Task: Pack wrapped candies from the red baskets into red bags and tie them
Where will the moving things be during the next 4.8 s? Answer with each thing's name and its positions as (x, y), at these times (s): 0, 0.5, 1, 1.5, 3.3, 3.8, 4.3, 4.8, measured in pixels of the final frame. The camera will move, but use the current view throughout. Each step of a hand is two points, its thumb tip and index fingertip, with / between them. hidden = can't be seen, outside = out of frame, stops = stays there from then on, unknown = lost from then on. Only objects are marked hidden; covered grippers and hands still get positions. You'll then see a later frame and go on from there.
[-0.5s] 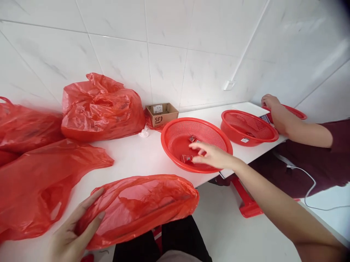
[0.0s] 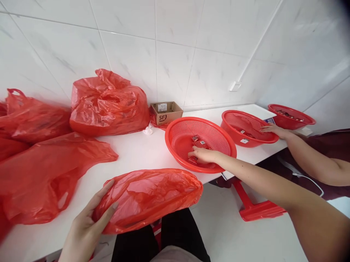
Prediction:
red plastic bag: (150, 196) (153, 194) (148, 193) (147, 190) (141, 185) (140, 186) (124, 193) (119, 188)
handful of red wrapped candies: (193, 159) (200, 158) (153, 182) (151, 179) (151, 179) (151, 179) hidden hidden
handful of red wrapped candies: (200, 141) (200, 141) (200, 141) (199, 143) (133, 186) (133, 186) (133, 186) hidden
handful of small wrapped candies: hidden hidden (211, 157) (211, 157) (199, 139) (191, 132) (145, 184) hidden
left hand: (117, 196)/(113, 179) (120, 196)/(115, 180) (129, 196)/(120, 175) (122, 201)/(112, 178) (121, 193)/(109, 173) (118, 197)/(103, 176) (88, 201)/(82, 190) unknown
right hand: (198, 161)/(189, 159) (205, 163)/(201, 160) (157, 192)/(152, 178) (192, 146)/(190, 132) (200, 146)/(194, 137) (188, 143)/(186, 137) (153, 190)/(149, 182) (176, 134)/(166, 137)

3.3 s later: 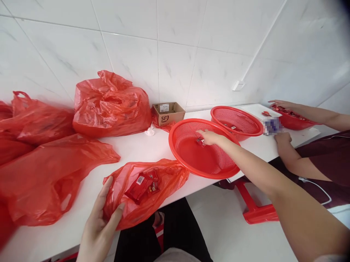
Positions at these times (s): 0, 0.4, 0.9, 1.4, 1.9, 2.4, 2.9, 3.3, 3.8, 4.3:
red plastic bag: (143, 189) (142, 191) (125, 198) (120, 194) (107, 199) (123, 193) (130, 194) (121, 212) (133, 199) (126, 205)
handful of small wrapped candies: (201, 140) (193, 134) (147, 188) hidden hidden hidden hidden hidden hidden hidden
left hand: (123, 198)/(111, 177) (119, 202)/(105, 181) (90, 207)/(84, 195) unknown
right hand: (202, 147)/(197, 139) (190, 145)/(189, 139) (155, 194)/(151, 186) (178, 137)/(169, 140) (175, 133)/(173, 137) (117, 175)/(113, 140) (143, 170)/(134, 152) (131, 180)/(125, 179) (132, 165)/(120, 163) (119, 177)/(115, 173)

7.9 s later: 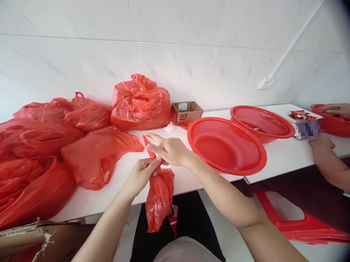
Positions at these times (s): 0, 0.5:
red plastic bag: (160, 196) (154, 162)
right hand: (147, 146)/(145, 140) (162, 158)/(159, 154)

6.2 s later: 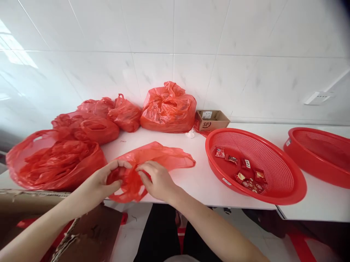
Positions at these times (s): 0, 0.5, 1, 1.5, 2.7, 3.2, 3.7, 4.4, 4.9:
red plastic bag: (134, 178) (161, 202) (176, 198) (189, 195) (177, 196) (173, 190) (189, 191) (170, 178) (173, 176)
flat bundle of red plastic bags: (156, 158) (151, 162) (139, 144) (134, 143) stops
left hand: (124, 175)/(128, 164) (135, 172)/(143, 161) (141, 133)/(139, 128) (155, 173)/(159, 171) (146, 188)/(150, 174) (150, 184)/(151, 172) (156, 173)/(158, 165) (152, 180)/(144, 172) (153, 181)/(158, 175)
right hand: (141, 176)/(136, 174) (158, 177)/(152, 179) unknown

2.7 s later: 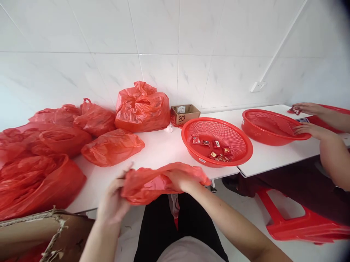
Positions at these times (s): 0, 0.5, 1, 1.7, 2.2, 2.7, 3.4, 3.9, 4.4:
red plastic bag: (161, 182) (158, 180) (170, 175) (153, 170) (157, 168) (165, 170) (171, 182) (166, 172) (163, 171)
handful of red wrapped candies: (201, 141) (201, 141) (201, 141) (201, 141) (201, 141) (196, 139) (198, 139) (166, 166) (168, 159)
left hand: (129, 179)/(131, 168) (134, 179)/(134, 169) (138, 166)/(140, 161) (135, 175)/(127, 170) (138, 177)/(142, 172) (147, 174)/(149, 169) (149, 176)/(147, 166) (149, 171)/(144, 159) (147, 173)/(139, 159)
right hand: (166, 183)/(161, 174) (179, 184)/(170, 174) (168, 167)/(156, 166) (169, 183)/(164, 161) (169, 178)/(168, 161) (203, 142)/(192, 134) (200, 140)/(199, 137) (174, 170)/(166, 163) (207, 143)/(204, 133)

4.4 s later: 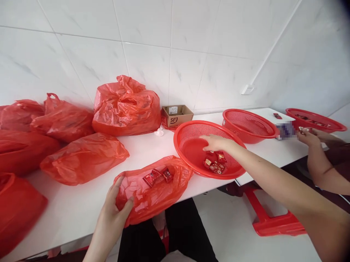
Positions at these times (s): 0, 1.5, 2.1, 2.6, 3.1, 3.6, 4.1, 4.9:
red plastic bag: (152, 189) (151, 187) (153, 188) (139, 193) (138, 198) (146, 196) (129, 192) (131, 197)
handful of red wrapped candies: (216, 156) (151, 185) (151, 185) (151, 185) hidden hidden hidden hidden
handful of small wrapped candies: (214, 167) (211, 164) (176, 155) (155, 180) hidden hidden hidden hidden
left hand: (131, 194)/(122, 174) (134, 188)/(121, 171) (137, 188)/(124, 171) (109, 204)/(105, 184) unknown
right hand: (203, 151)/(199, 139) (211, 174)/(203, 158) (177, 171)/(169, 159) (177, 160)/(167, 157) (178, 128)/(171, 123) (119, 147)/(103, 136) (138, 158)/(139, 157) (145, 162)/(151, 164)

